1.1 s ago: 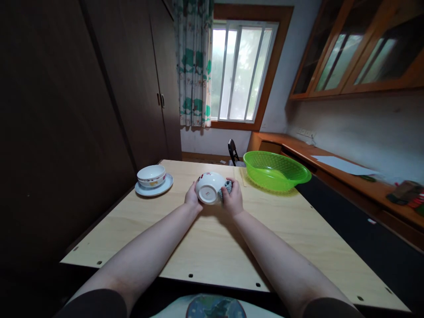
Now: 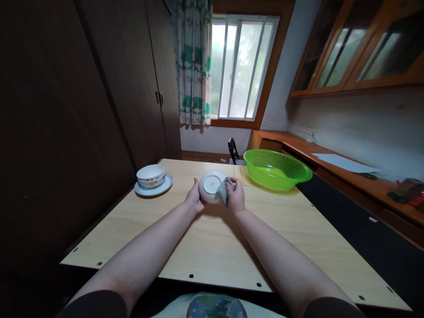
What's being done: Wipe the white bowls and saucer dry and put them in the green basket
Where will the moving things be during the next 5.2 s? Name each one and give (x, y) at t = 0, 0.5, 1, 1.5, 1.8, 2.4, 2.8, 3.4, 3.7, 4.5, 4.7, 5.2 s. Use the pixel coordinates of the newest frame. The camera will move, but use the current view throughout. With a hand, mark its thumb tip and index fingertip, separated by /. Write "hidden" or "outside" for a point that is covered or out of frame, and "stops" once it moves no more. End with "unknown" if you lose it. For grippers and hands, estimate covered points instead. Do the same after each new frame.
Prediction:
white bowl with red and black pattern: (212, 186) (211, 186) (213, 187) (214, 192) (213, 192) (210, 191) (209, 188) (212, 191) (210, 190) (212, 193) (211, 191) (198, 183)
gray-blue dishcloth: (225, 190) (220, 193) (213, 199) (221, 188) (226, 185) (222, 187) (215, 193) (221, 187) (213, 194) (220, 188) (215, 193) (212, 199)
left hand: (197, 178)/(210, 179) (194, 179)/(208, 177) (200, 179)/(208, 180) (206, 181)/(212, 185) (202, 179)/(209, 181) (197, 178)/(204, 178) (195, 178)/(203, 177) (199, 178)/(206, 179) (197, 177)/(204, 179) (201, 178)/(206, 181) (200, 178)/(206, 182) (186, 173)/(193, 175)
right hand: (226, 182)/(229, 179) (220, 191)/(223, 195) (211, 197)/(217, 199) (222, 181)/(227, 190) (227, 178)/(230, 187) (223, 188)/(222, 184) (218, 197)/(213, 191) (225, 190)/(222, 188) (218, 197)/(213, 192) (223, 193)/(220, 188) (219, 197)/(214, 192) (212, 196)/(212, 198)

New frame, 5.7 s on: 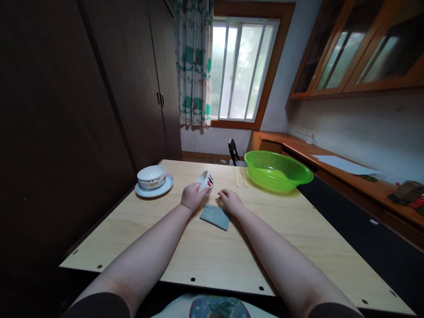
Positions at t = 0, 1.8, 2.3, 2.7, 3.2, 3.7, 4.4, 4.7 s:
white bowl with red and black pattern: (205, 183) hidden (252, 192) stops
white bowl with red and black pattern: (152, 174) (152, 174) (152, 174) (152, 174) (152, 173) (153, 172) (199, 181) (201, 184)
left hand: (205, 186)/(200, 190) (214, 202)/(213, 197) (214, 203)/(213, 197) (198, 183)/(198, 183) (163, 176)/(162, 177) (161, 175)/(162, 173) (200, 187)/(203, 186) (200, 190)/(203, 188)

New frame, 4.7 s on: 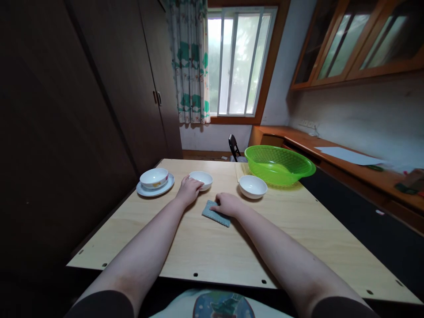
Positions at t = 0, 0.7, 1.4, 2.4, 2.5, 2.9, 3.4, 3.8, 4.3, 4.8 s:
gray-blue dishcloth: (216, 213) (215, 213) (214, 196) (216, 188) (215, 189) (217, 188) (213, 192) (214, 189) (220, 188) (218, 189)
white bowl with red and black pattern: (201, 181) (201, 181) (204, 181) (212, 184) stops
left hand: (201, 187)/(204, 186) (198, 183)/(197, 176) (201, 190)/(198, 182) (203, 192)/(203, 175) (204, 192)/(204, 175) (204, 193)/(203, 175) (204, 193)/(202, 176) stops
right hand: (211, 208)/(217, 204) (210, 205)/(214, 200) (217, 190)/(218, 190) (212, 204)/(207, 196) (211, 204)/(207, 197) (217, 201)/(210, 194) (212, 202)/(207, 197) (215, 193)/(215, 186) (216, 187)/(227, 182) (213, 190)/(217, 187)

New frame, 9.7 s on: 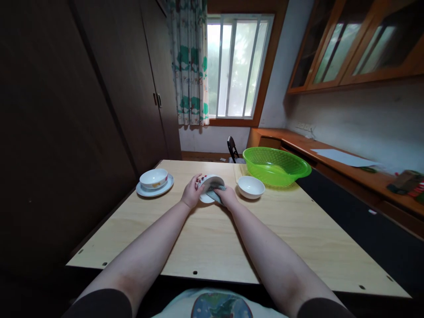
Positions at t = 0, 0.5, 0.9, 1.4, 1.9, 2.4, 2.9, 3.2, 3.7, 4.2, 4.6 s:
left hand: (204, 185)/(201, 174) (210, 192)/(204, 173) (208, 193)/(206, 175) (206, 190)/(204, 176) (205, 190)/(206, 179) (207, 192)/(207, 180) (203, 184)/(204, 177) (211, 191)/(206, 174) (206, 190)/(207, 179) stops
right hand: (215, 189)/(215, 188) (213, 188)/(212, 189) (217, 186)/(222, 186) (212, 190)/(216, 190) (216, 188)/(221, 188) (218, 187)/(224, 187) (216, 188)/(216, 190) (218, 186)/(217, 187) (217, 187)/(222, 186) (215, 190)/(220, 188) (218, 186)/(223, 184)

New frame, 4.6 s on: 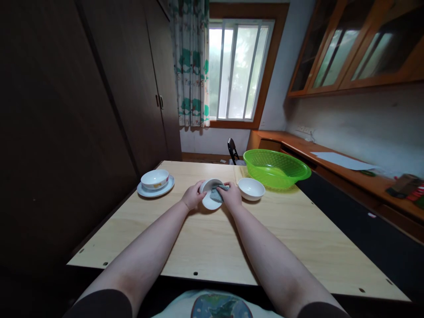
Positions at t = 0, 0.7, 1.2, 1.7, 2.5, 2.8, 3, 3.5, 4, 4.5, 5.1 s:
gray-blue dishcloth: (218, 193) (219, 190) (217, 191) (220, 189) (218, 190) (215, 193) (218, 192) (217, 190) (216, 190) (215, 188) (209, 198)
white bowl with red and black pattern: (212, 193) (213, 194) (212, 194) (216, 185) (211, 190) (211, 189) (212, 193) (210, 188) (209, 187) (213, 193) (214, 191)
left hand: (207, 192)/(208, 181) (207, 193)/(209, 181) (207, 192)/(208, 181) (212, 197)/(207, 175) (204, 190)/(205, 177) (204, 189)/(203, 176) (206, 191)/(207, 178) (203, 187)/(203, 176) (201, 185)/(202, 176) (207, 191)/(208, 178) (209, 191)/(209, 179)
right hand: (218, 187)/(224, 185) (220, 186)/(224, 185) (219, 187)/(220, 190) (222, 184)/(222, 187) (218, 186)/(223, 187) (215, 189)/(220, 189) (218, 186)/(223, 186) (218, 185)/(222, 186) (218, 185)/(222, 186) (217, 187)/(218, 183) (208, 198)/(204, 195)

